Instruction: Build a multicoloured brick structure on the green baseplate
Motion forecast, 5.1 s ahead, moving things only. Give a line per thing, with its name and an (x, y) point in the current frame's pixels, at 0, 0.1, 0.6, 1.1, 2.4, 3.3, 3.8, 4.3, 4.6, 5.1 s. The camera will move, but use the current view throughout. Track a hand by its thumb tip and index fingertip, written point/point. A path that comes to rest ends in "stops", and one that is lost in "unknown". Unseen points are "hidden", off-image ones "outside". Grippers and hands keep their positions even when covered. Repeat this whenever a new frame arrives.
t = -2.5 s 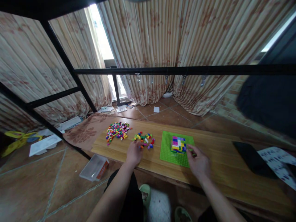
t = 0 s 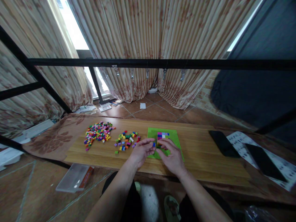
small blue brick: (154, 145) (157, 146) (161, 144) (165, 143) hidden hidden hidden hidden hidden hidden
left hand: (155, 144)/(154, 141) (157, 144)/(157, 141) (165, 149)/(163, 146) (165, 146)/(164, 144) (131, 148)/(133, 148) (133, 134)/(134, 134) (155, 139)/(157, 137) (168, 144)/(171, 139) stops
right hand: (159, 149)/(157, 143) (158, 150)/(156, 144) (162, 150)/(159, 147) (175, 145)/(173, 142) (158, 151)/(155, 152) (158, 151)/(155, 153) (180, 137)/(178, 137) (177, 140)/(175, 139) (173, 140)/(170, 142) (172, 140)/(169, 142)

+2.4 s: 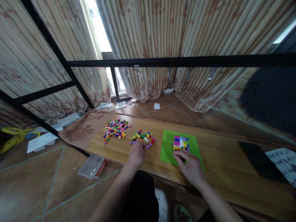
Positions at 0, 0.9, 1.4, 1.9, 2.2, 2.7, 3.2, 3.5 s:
left hand: (146, 148)/(148, 148) (148, 134)/(149, 134) (172, 142)/(175, 141) (186, 149)/(190, 145) (189, 149)/(188, 149) (187, 147)/(190, 148) (186, 146)/(190, 136) (185, 146)/(188, 134)
right hand: (176, 156)/(172, 156) (175, 156)/(172, 157) (203, 145)/(199, 144) (198, 146)/(194, 145) (193, 146)/(189, 147) (192, 146)/(188, 148) (191, 145)/(187, 147) (188, 143)/(188, 146)

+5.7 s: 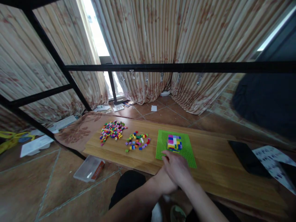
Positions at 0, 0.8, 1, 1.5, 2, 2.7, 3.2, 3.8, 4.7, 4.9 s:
small yellow brick: hidden hidden hidden hidden hidden (146, 144) (157, 147) (148, 146) hidden hidden
left hand: (178, 175)/(185, 172) (159, 154)/(160, 145) (159, 160)/(162, 149) (155, 156)/(154, 149) (128, 151)/(130, 147) (147, 145)/(147, 144) (160, 150)/(158, 151) (151, 149)/(149, 149) (130, 145)/(131, 142) (138, 146)/(140, 142)
right hand: (164, 157)/(161, 155) (191, 149)/(189, 144) (191, 153)/(188, 146) (187, 156)/(187, 152) (186, 156)/(186, 152) (182, 146)/(179, 143) (159, 146)/(158, 144) (149, 144)/(148, 143) (147, 149)/(144, 146) (146, 148)/(143, 146)

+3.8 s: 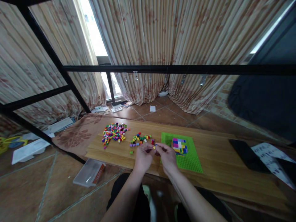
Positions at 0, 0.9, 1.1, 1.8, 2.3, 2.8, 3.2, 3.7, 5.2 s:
small yellow brick: (154, 147) hidden hidden (179, 149) hidden hidden hidden hidden hidden
left hand: (157, 150)/(155, 150) (134, 146)/(135, 144) (143, 147)/(145, 144) (176, 152)/(181, 149) (177, 150)/(181, 145) (180, 148)/(184, 149) (179, 148)/(181, 146) (178, 147)/(180, 143) (134, 140)/(134, 136)
right hand: (156, 145)/(154, 144) (152, 149)/(149, 147) (152, 149)/(148, 147) (201, 142)/(200, 140) (197, 142)/(195, 142) (190, 145)/(187, 145) (187, 145)/(184, 145) (182, 145)/(183, 144) (194, 144)/(191, 147)

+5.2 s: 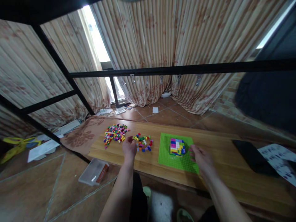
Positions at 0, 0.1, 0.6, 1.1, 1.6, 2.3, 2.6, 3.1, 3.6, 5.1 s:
small yellow brick: hidden hidden hidden hidden (173, 147) (179, 149) (177, 149) (179, 149) (181, 147) hidden
left hand: (133, 141)/(133, 137) (128, 142)/(128, 138) (132, 142)/(132, 140) (134, 139)/(133, 138) (172, 148)/(174, 148) (178, 149)/(178, 147) (174, 149)/(177, 149) (177, 150)/(180, 150) (177, 148)/(178, 149) (174, 143)/(168, 138)
right hand: (192, 145)/(189, 148) (191, 145)/(190, 148) (191, 147)/(190, 149) (191, 145)/(190, 147) (189, 145)/(187, 144) (181, 150)/(178, 151) (180, 150)/(177, 151) (181, 149)/(180, 149) (180, 149)/(180, 149) (178, 143)/(179, 135)

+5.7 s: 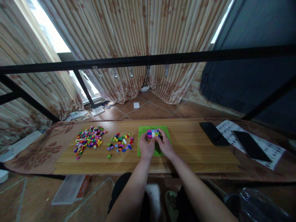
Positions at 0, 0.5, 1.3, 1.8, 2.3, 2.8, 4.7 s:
left hand: (154, 137)/(151, 134) (152, 139)/(150, 135) (151, 141)/(150, 137) (148, 142)/(148, 139) (126, 142)/(127, 139) (121, 145)/(122, 140) (126, 146)/(126, 144)
right hand: (156, 136)/(156, 129) (162, 134)/(160, 131) (158, 137)/(160, 133) (158, 138)/(159, 134) (158, 139)/(159, 135) (159, 139)/(159, 137) (164, 135)/(163, 134)

